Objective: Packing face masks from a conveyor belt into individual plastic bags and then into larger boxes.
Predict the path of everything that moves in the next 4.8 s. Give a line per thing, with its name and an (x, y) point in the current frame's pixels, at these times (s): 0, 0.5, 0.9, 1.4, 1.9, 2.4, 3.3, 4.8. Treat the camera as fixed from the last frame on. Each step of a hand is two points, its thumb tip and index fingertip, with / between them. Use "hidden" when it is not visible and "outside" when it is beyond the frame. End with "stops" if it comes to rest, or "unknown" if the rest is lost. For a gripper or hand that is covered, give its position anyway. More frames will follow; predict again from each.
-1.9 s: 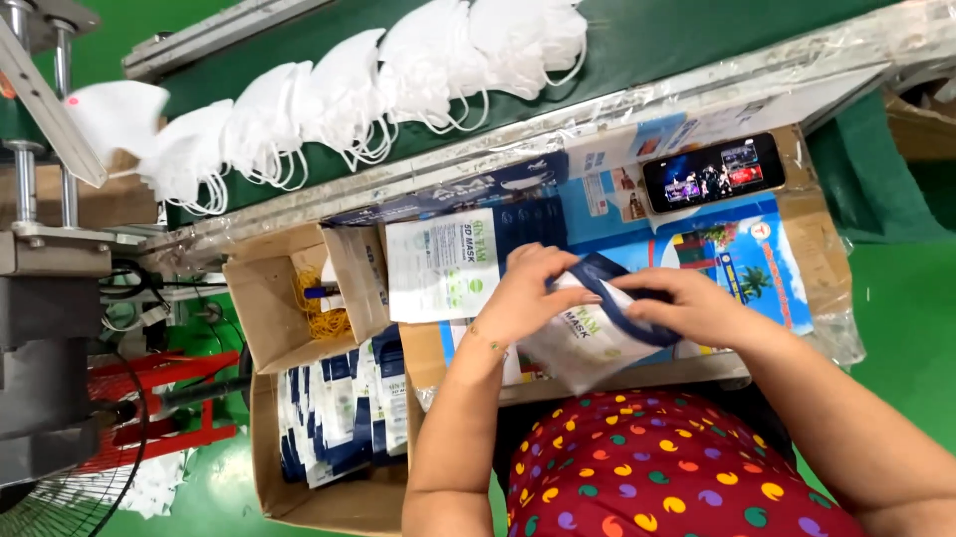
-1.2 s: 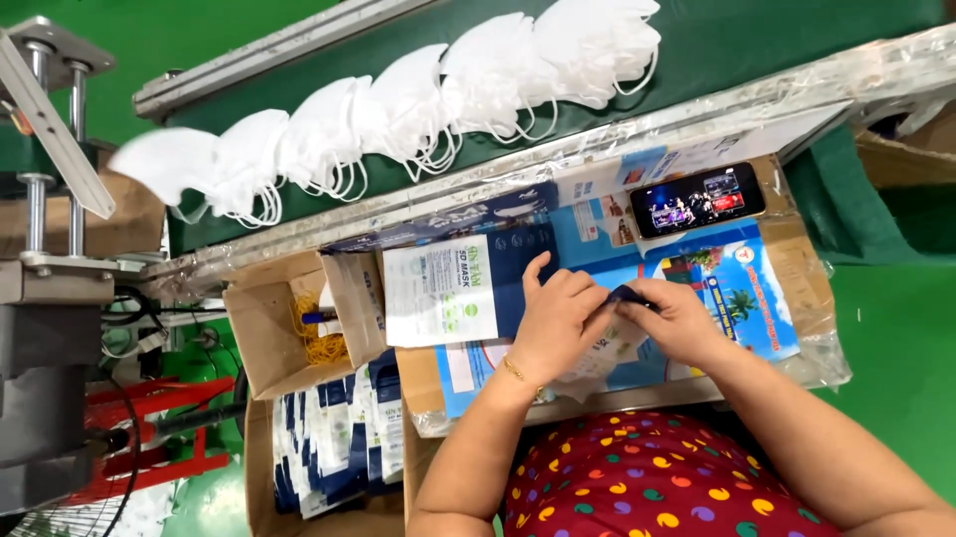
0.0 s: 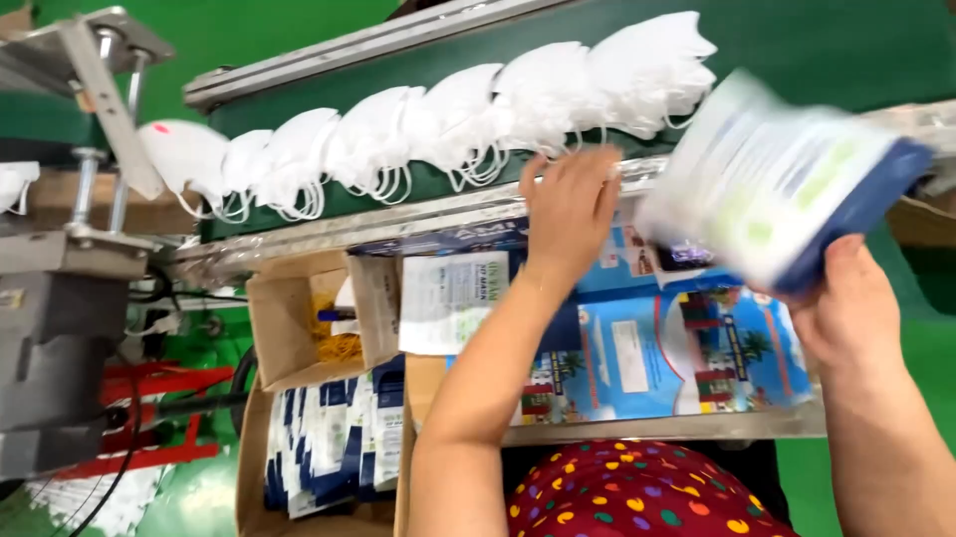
white and navy mask bag: (777, 186) (819, 112) (819, 112) (819, 112) (819, 112) (819, 112) (819, 112) hidden
white and navy mask bag: (463, 303) (463, 303) (463, 303) (463, 303) (463, 303) (494, 300) (589, 301) (560, 290)
stack of white masks: (650, 72) (705, 79) (649, 287) (627, 316) (663, 332) (664, 322) (626, 332) (618, 329)
left hand: (617, 180)/(616, 155) (682, 104)/(687, 66) (599, 301)/(562, 228) (617, 342)/(615, 271) (550, 307)/(548, 278) (524, 295)/(516, 291) (572, 308)/(569, 304) (604, 337)/(599, 321)
right hand: (808, 239)/(782, 236) (777, 286)/(763, 258) (673, 317)/(686, 276) (625, 350)/(630, 293) (683, 356)/(666, 332) (673, 319)/(669, 305) (605, 321)/(598, 319) (622, 341)/(629, 315)

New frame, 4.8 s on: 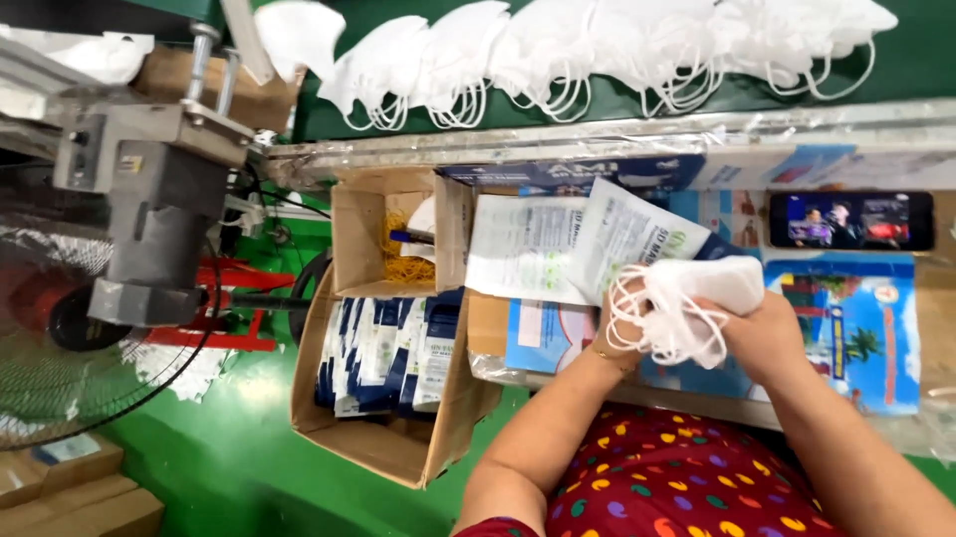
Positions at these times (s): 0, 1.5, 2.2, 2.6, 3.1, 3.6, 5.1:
white and navy mask bag: (642, 242) (697, 305) outside hidden hidden hidden hidden
white and navy mask bag: (523, 249) (523, 249) (523, 249) (523, 249) (523, 249) (559, 252) (656, 300)
stack of white masks: (799, 33) (799, 33) (878, 35) (740, 267) (708, 302) (944, 403) (697, 294)
left hand: (673, 303)/(670, 286) (709, 266)/(704, 257) (842, 66)/(835, 32) (676, 279)/(641, 190) (677, 319)/(713, 253) (606, 269)/(598, 237) (672, 280)/(666, 259)
right hand: (691, 311)/(705, 287) (738, 296)/(736, 285) (899, 263)/(879, 243) (762, 285)/(782, 251) (690, 327)/(708, 270) (793, 340)/(775, 320) (691, 332)/(683, 313)

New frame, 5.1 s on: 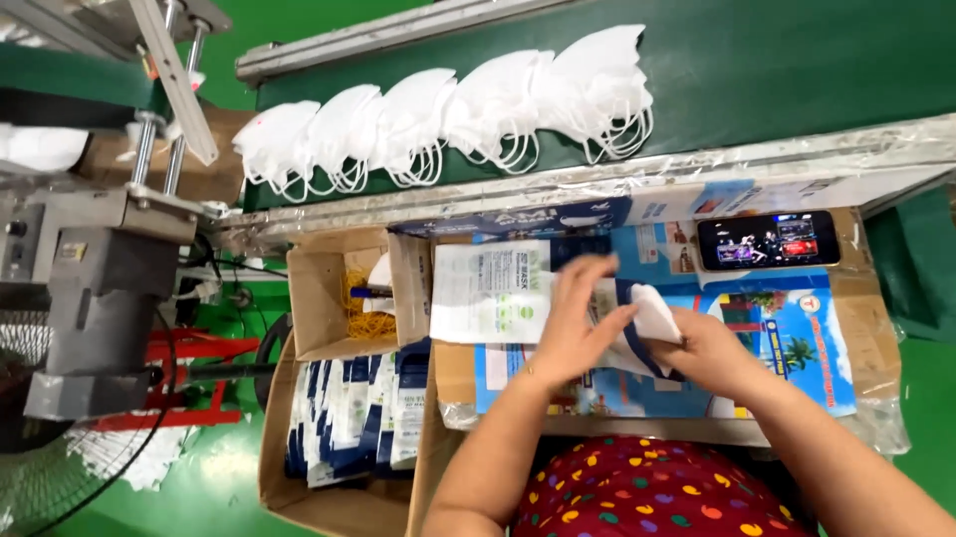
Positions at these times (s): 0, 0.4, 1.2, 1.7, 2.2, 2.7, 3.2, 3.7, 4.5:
white and navy mask bag: (612, 325) (638, 356) (699, 325) (885, 168) hidden hidden hidden hidden hidden
white and navy mask bag: (496, 291) (496, 291) (496, 291) (496, 291) (496, 291) (496, 291) (524, 286) (533, 282) (626, 345)
stack of white masks: (595, 87) (595, 87) (595, 87) (595, 87) (817, 163) (674, 304) (720, 292) (631, 392) (652, 302)
left hand: (627, 304)/(619, 284) (662, 345)/(653, 324) (686, 300)/(682, 293) (696, 175)/(706, 115) (756, 191)/(742, 145) (650, 338)/(666, 269) (563, 296)/(556, 273) (569, 281)/(560, 285) (628, 304)/(611, 273)
right hand: (653, 350)/(644, 333) (665, 363)/(669, 353) (696, 313)/(687, 304) (931, 233)/(891, 200) (893, 294)/(885, 222) (653, 337)/(670, 292) (725, 297)/(729, 292) (654, 392)/(642, 373) (650, 339)/(647, 309)

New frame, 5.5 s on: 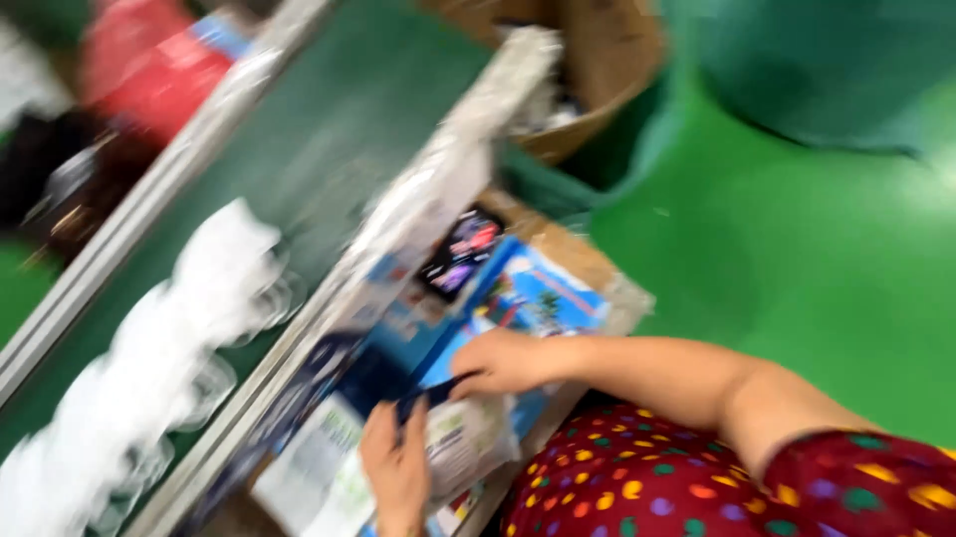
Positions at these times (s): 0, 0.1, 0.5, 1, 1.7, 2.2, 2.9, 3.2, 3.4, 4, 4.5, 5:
white and navy mask bag: (463, 433) (440, 447) (368, 280) hidden hidden hidden hidden hidden hidden hidden hidden hidden
white and navy mask bag: (326, 459) (326, 459) (326, 459) (326, 459) (326, 459) (357, 470) (401, 454) (437, 483) (442, 476) (436, 268) (416, 119) hidden
stack of white masks: (232, 272) (232, 272) (232, 272) (416, 315) (488, 407) (488, 380) (451, 384) (457, 412) hidden hidden hidden hidden
stack of white masks: (161, 358) (161, 358) (161, 358) (161, 358) (161, 358) (161, 358) (161, 358) (161, 358) (161, 358) (161, 358) (370, 283) (461, 415)
left hand: (422, 406)/(414, 409) (428, 405)/(418, 407) (324, 320)/(274, 301) (428, 355)/(409, 321) (498, 437)/(487, 391) (405, 425)/(392, 427) (422, 419)/(402, 412) (451, 435)/(430, 418) (454, 442)/(440, 428) (334, 350)/(282, 337) (399, 315)/(357, 281) (496, 438)/(439, 376)
right hand: (460, 399)/(471, 382) (485, 383)/(476, 376) (505, 264)/(493, 279) (482, 322)/(456, 267) (506, 416)/(472, 364) (517, 377)/(499, 359) (482, 411)/(465, 402) (502, 423)/(484, 422) (490, 417)/(474, 414) (490, 261)/(470, 271) (486, 316)/(469, 259) (493, 420)/(463, 353)

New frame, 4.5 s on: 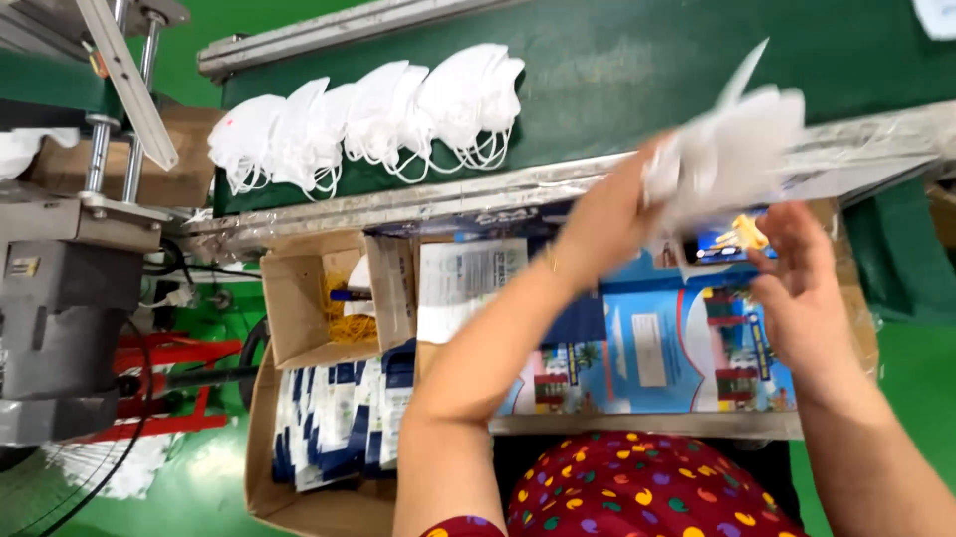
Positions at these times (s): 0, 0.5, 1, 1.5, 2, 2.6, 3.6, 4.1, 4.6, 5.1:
white and navy mask bag: (478, 283) (478, 283) (478, 283) (507, 299) (547, 294) (607, 307) (633, 284) (705, 289) (685, 331) (741, 312)
stack of white masks: (729, 149) (648, 322) (679, 335) (638, 351) (628, 291) (640, 312) (629, 328) (658, 301) hidden hidden
left hand: (667, 201)/(668, 140) (621, 361)/(630, 277) (545, 286)/(542, 263) (557, 298)/(543, 285) (575, 306)/(573, 298) (601, 326)/(593, 309) (610, 310)/(597, 309) (625, 314)/(603, 272) (635, 339)/(618, 321) (615, 327)/(612, 316)
right hand: (750, 268)/(789, 206) (635, 347)/(659, 278) (708, 341)/(698, 326) (671, 353)/(657, 337) (632, 290)/(629, 290) (612, 308)/(605, 306) (629, 331)/(640, 304) (642, 338)/(633, 319) (648, 369)/(651, 361) (647, 366)/(637, 314)

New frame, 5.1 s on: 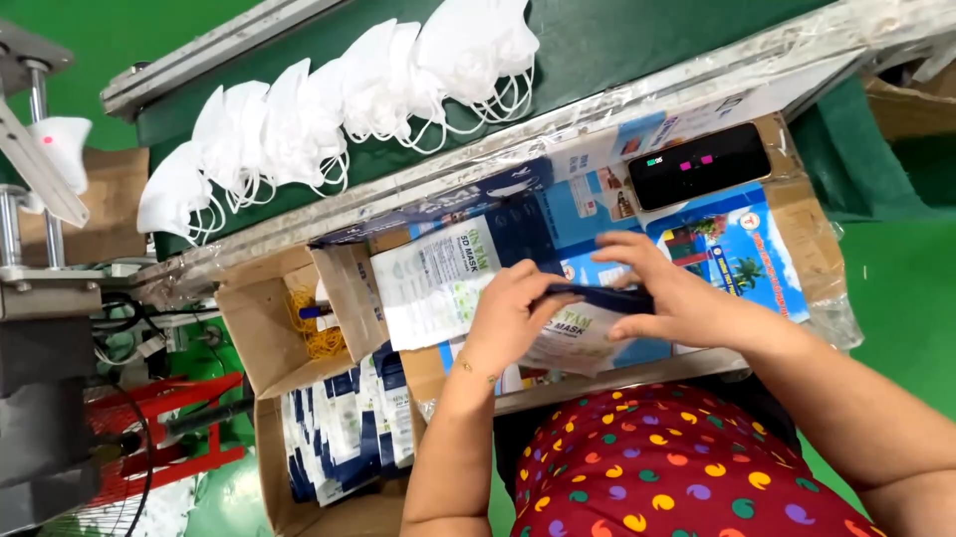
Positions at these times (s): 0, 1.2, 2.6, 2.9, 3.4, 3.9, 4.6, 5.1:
white and navy mask bag: (456, 276) (456, 276) (455, 284) (493, 287) (552, 313) (567, 337) (690, 5) outside
stack of white masks: (475, 48) (619, 234) (619, 266) (563, 304) (583, 280) hidden hidden hidden
stack of white masks: (388, 82) (388, 82) (388, 82) (388, 82) (388, 82) (388, 82) (429, 76) (637, 253)
left hand: (572, 300)/(567, 289) (594, 280)/(558, 215) (504, 262)/(496, 271) (555, 294)/(541, 287) (569, 285)/(525, 240) (569, 308)/(560, 294) (519, 102)/(454, 31) (609, 276)/(597, 226)
right hand: (611, 331)/(592, 281) (646, 256)/(649, 219) (634, 290)/(623, 278) (575, 301)/(573, 279) (592, 310)/(580, 287) (613, 316)/(593, 298) (711, 180)/(689, 155) (666, 261)/(666, 219)

